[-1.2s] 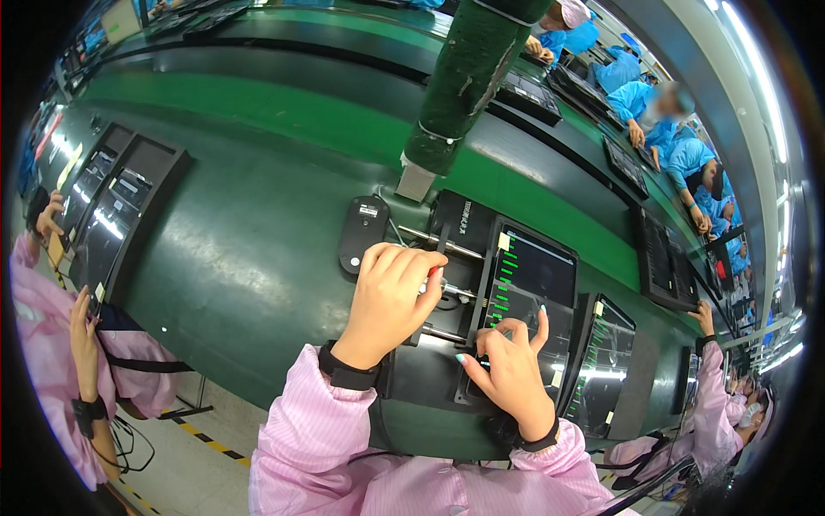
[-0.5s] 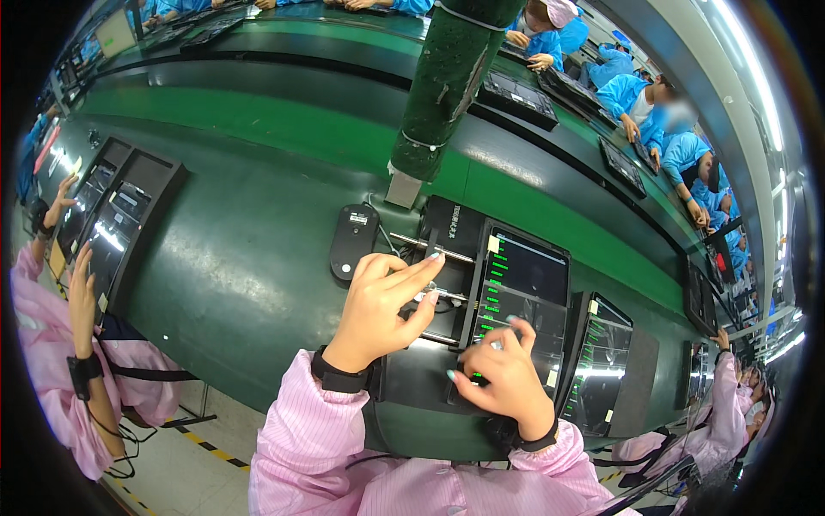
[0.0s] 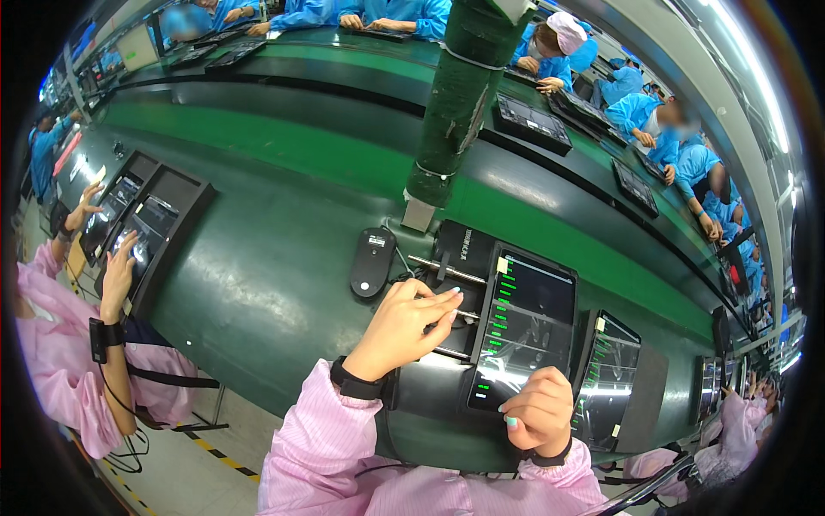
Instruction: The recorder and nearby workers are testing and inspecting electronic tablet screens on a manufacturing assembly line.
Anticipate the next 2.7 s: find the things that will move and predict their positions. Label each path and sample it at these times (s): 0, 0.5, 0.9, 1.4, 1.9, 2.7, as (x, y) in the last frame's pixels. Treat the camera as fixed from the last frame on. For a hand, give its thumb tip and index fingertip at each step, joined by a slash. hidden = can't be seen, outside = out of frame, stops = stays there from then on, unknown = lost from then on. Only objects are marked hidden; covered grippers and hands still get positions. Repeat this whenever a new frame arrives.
black tablet with green test bars on its screen: (523, 333) (523, 333) (523, 333) (523, 333) (524, 338) (545, 335)
red-handled toggle clamp lever: (433, 305) (433, 305) (433, 305) (433, 305) (385, 282) (368, 275)
left hand: (450, 317)/(460, 298) (448, 314)/(456, 297) (382, 274)/(364, 243) (385, 278)/(388, 245) (400, 282)/(399, 279) (389, 278)/(386, 276)
right hand: (506, 415)/(512, 416) (509, 414)/(515, 417) (569, 409)/(550, 415) (577, 371)/(588, 352) (536, 389)/(574, 357) (559, 394)/(591, 367)

